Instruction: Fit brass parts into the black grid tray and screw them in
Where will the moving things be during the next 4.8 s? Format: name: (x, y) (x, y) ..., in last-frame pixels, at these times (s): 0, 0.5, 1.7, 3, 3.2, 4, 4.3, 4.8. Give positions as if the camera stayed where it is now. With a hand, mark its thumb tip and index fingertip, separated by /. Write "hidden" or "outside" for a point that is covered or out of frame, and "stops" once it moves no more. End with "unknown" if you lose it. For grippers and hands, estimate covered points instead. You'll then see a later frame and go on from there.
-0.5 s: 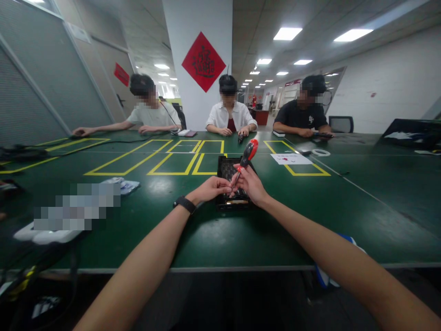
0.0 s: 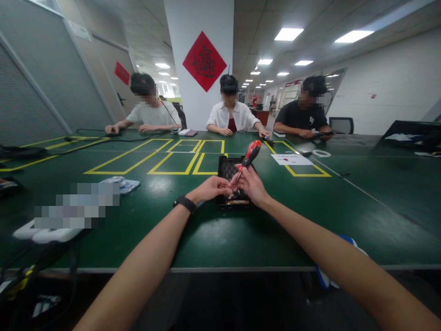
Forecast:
red and black screwdriver: (245, 164) (246, 164) (259, 160) (259, 164) (260, 164) (258, 163) (255, 161) (266, 159)
left hand: (234, 194)/(234, 194) (235, 196)/(233, 193) (227, 176)/(231, 175) (228, 183)/(228, 180) (229, 182)/(227, 183) (229, 183)/(228, 184) (230, 186)/(229, 186) (231, 179)/(234, 180)
right hand: (245, 169)/(238, 167) (243, 170)/(237, 167) (251, 163)/(249, 164) (253, 161)/(253, 166) (253, 161)/(252, 166) (251, 162)/(250, 161) (250, 163)/(244, 161) (261, 158)/(254, 162)

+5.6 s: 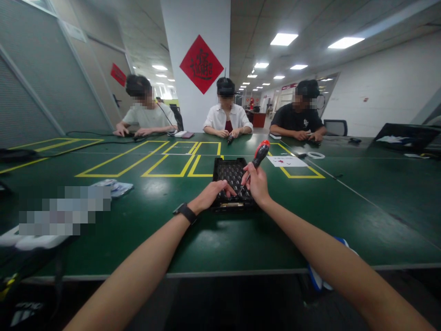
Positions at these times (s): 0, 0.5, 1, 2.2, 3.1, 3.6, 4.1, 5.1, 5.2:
red and black screwdriver: (256, 163) (255, 164) (254, 164) (256, 165) (260, 166) (265, 168) (262, 169) (250, 162) (250, 161)
left hand: (226, 181)/(236, 195) (227, 181)/(236, 198) (228, 182)/(236, 199) (228, 182)/(236, 199) (228, 182)/(236, 197) (213, 184)/(213, 176) unknown
right hand: (252, 163)/(246, 170) (252, 164)/(246, 170) (252, 163)/(246, 171) (252, 164)/(248, 171) (257, 163)/(252, 170) (260, 167)/(259, 170) (256, 165)/(255, 170) (248, 167)/(244, 166) (248, 167)/(244, 166)

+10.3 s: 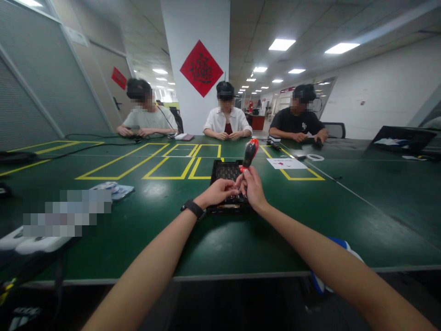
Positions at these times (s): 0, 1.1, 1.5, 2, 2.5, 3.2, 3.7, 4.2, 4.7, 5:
red and black screwdriver: (246, 164) (248, 163) (246, 164) (248, 164) (251, 164) (251, 163) (248, 162) (248, 163) (253, 166) (255, 168)
left hand: (241, 193)/(238, 196) (241, 195)/(236, 193) (240, 195)/(238, 196) (240, 192)/(236, 192) (240, 190)/(234, 189) (240, 192)/(235, 192) (241, 193)/(237, 192) (241, 194)/(237, 193) (238, 187)/(240, 175) (237, 185)/(239, 177)

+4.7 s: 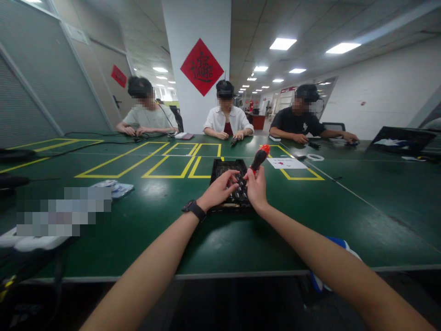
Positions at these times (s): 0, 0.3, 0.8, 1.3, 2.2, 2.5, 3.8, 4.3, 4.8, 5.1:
red and black screwdriver: (253, 165) (256, 167) (254, 167) (256, 167) (262, 168) (264, 168) (259, 164) (264, 162) (255, 166) (252, 166)
left hand: (238, 186)/(240, 174) (237, 184)/(240, 176) (236, 184)/(239, 179) (231, 185)/(236, 182) (232, 182)/(234, 186) (231, 179)/(233, 185) (231, 182)/(233, 188) (232, 179)/(236, 184) (233, 175)/(237, 190) (241, 184)/(238, 199)

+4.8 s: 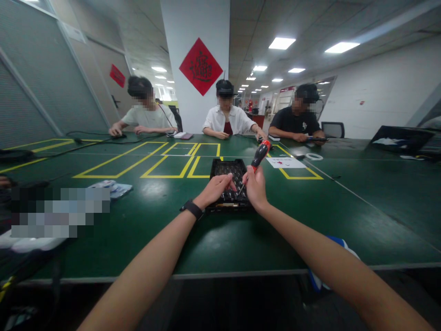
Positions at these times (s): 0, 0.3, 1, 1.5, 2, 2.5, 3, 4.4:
left hand: (232, 175)/(236, 190) (239, 184)/(237, 199) (241, 185)/(236, 201) (241, 186)/(236, 198) (242, 194)/(238, 194) (243, 196)/(237, 196) (244, 197)/(237, 196) (241, 196)/(239, 198)

